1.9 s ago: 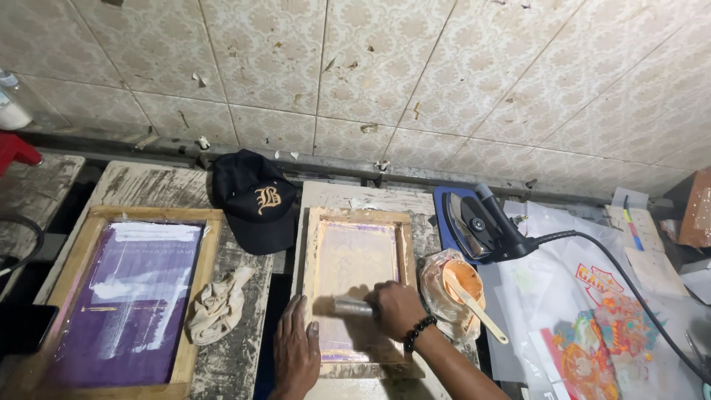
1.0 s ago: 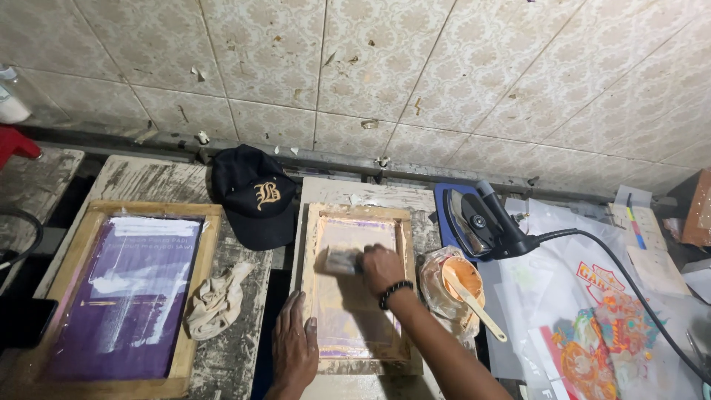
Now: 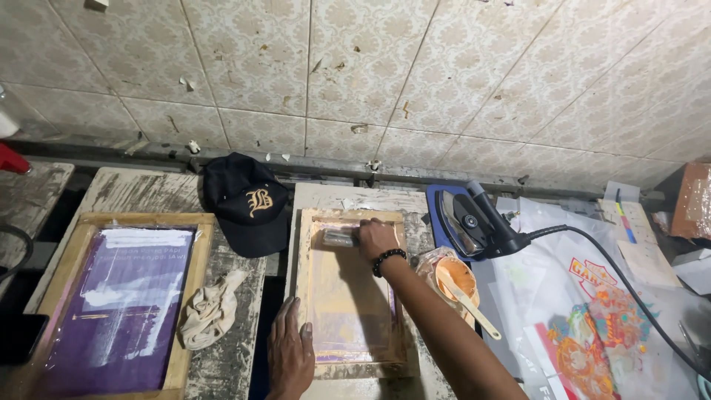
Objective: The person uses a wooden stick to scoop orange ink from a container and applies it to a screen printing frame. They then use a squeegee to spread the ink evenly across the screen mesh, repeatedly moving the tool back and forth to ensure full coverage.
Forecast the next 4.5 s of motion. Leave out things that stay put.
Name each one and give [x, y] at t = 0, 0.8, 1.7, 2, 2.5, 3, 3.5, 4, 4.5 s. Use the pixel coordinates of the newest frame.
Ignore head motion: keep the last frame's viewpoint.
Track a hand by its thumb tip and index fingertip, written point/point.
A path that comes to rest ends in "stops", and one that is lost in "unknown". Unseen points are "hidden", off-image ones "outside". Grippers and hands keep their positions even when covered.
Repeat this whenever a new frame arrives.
small gray squeegee: [349, 237] [347, 291] [354, 290] [346, 285] [346, 255] [348, 259] [352, 244] [357, 323] [351, 299]
right hand: [358, 237]/[365, 244] [358, 307]/[354, 284] [366, 290]/[365, 290] [360, 301]/[355, 283] [356, 253]/[357, 260] [363, 269]/[356, 255] [366, 246]/[360, 244] [370, 318]/[371, 322] [360, 306]/[359, 296]

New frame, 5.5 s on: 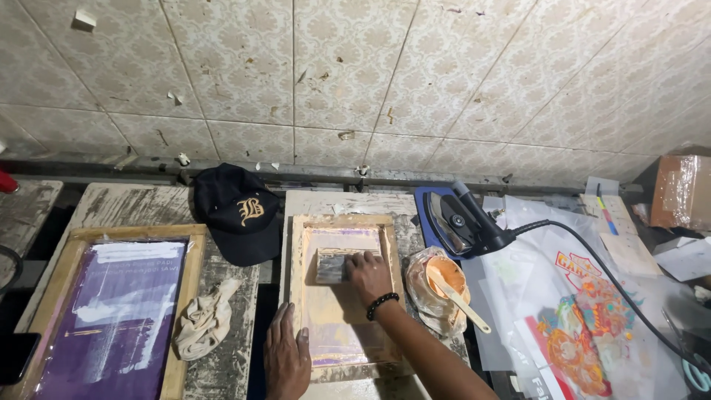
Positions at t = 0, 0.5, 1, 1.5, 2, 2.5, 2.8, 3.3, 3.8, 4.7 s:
small gray squeegee: [341, 266] [336, 243] [353, 311] [330, 250] [336, 314] [345, 262] [349, 294] [339, 265] [349, 272] [345, 276]
right hand: [354, 278]/[350, 261] [342, 243]/[345, 245] [362, 308]/[363, 307] [344, 249]/[347, 252] [349, 315]/[349, 312] [357, 272]/[350, 255] [358, 295]/[351, 280] [348, 264]/[355, 268] [360, 275]/[355, 262] [357, 275]/[359, 277]

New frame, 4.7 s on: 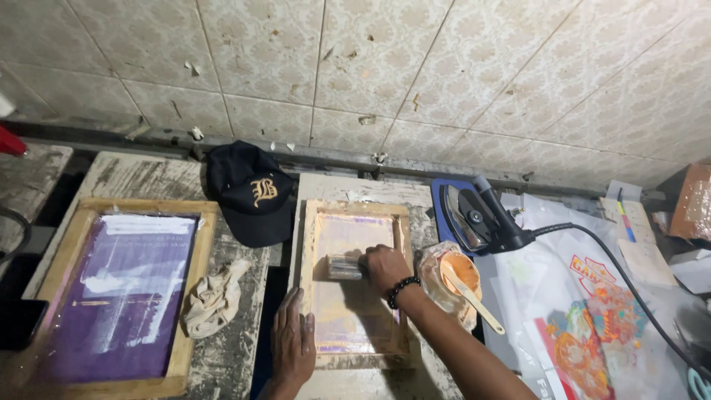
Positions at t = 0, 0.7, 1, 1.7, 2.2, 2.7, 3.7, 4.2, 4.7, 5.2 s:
small gray squeegee: [353, 267] [354, 294] [355, 228] [355, 321] [349, 299] [343, 302] [403, 263] [341, 296] [316, 301] [351, 313]
left hand: [308, 314]/[302, 290] [309, 317]/[302, 292] [307, 315]/[300, 291] [307, 316]/[302, 291] [306, 316]/[302, 292] [306, 317]/[301, 293] [327, 321]/[309, 290] [336, 306]/[339, 297] [294, 297]/[297, 289] [341, 313]/[343, 303]
right hand: [366, 266]/[368, 269] [365, 304]/[360, 287] [364, 233]/[368, 238] [367, 319]/[360, 315] [349, 301]/[374, 281] [337, 309]/[361, 286] [402, 279]/[416, 266] [338, 323]/[346, 301] [369, 374]/[374, 357] [370, 345]/[352, 339]

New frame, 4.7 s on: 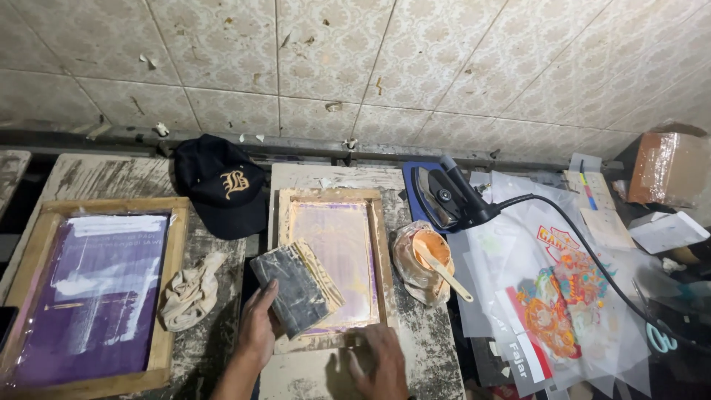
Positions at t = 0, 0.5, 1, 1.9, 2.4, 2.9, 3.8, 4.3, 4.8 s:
small gray squeegee: [295, 288] [329, 296] [365, 277] [373, 287] [373, 287] [373, 287] [383, 266] [386, 245] [380, 279]
wooden screen frame with orange ink: [333, 267] [333, 267] [333, 267] [333, 267] [333, 267] [331, 270] [336, 260] [336, 246] [335, 267]
left hand: [272, 285]/[276, 278] [319, 295]/[321, 287] [376, 280]/[352, 259] [296, 364]/[258, 311] [292, 355]/[281, 312] [291, 356]/[280, 312] [291, 331]/[276, 281] [290, 298]/[275, 256] [297, 352]/[280, 311]
right hand: [350, 352]/[353, 336] [349, 324]/[332, 321] [371, 317]/[353, 326] [382, 361]/[400, 305] [377, 347]/[384, 307] [378, 345]/[384, 307] [393, 330]/[395, 278] [393, 303]/[401, 253] [387, 342]/[395, 291]

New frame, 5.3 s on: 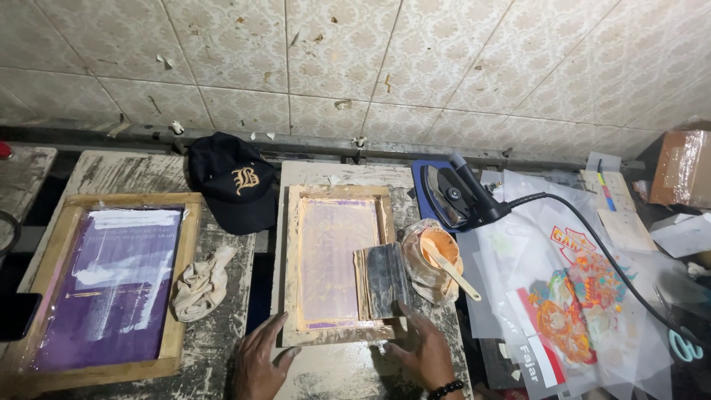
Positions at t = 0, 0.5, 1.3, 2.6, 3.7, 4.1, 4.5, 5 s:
small gray squeegee: [381, 282] [378, 281] [340, 254] [341, 261] [338, 268] [335, 208] [338, 290] [340, 273]
left hand: [297, 350]/[286, 312] [301, 329]/[286, 299] stops
right hand: [388, 348]/[398, 301] [381, 283]/[397, 284] [344, 252]/[341, 258] [349, 267]/[342, 261] [345, 277]/[338, 257] [343, 208]/[343, 212] [346, 288]/[342, 287] [349, 268]/[336, 269]

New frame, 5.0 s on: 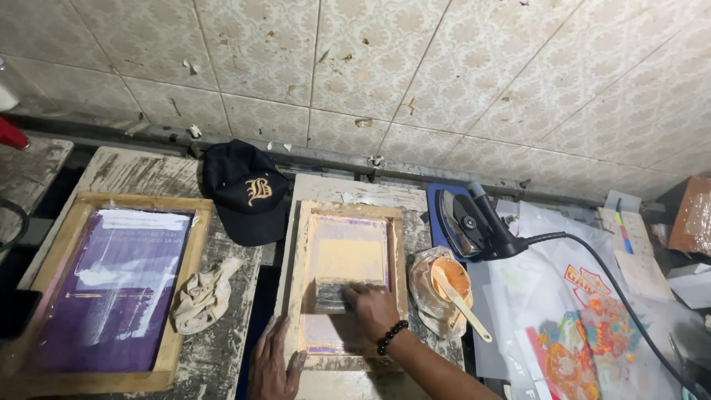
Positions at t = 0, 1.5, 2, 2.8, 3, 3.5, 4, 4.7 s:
small gray squeegee: [341, 296] [349, 235] [347, 306] [349, 250] [338, 226] [334, 325] [370, 239] [351, 232]
right hand: [351, 291]/[338, 290] [362, 233]/[359, 242] [356, 314]/[349, 301] [366, 248]/[362, 256] [350, 230]/[348, 228] [340, 326]/[339, 321] [381, 245]/[380, 241] [372, 233]/[368, 240]

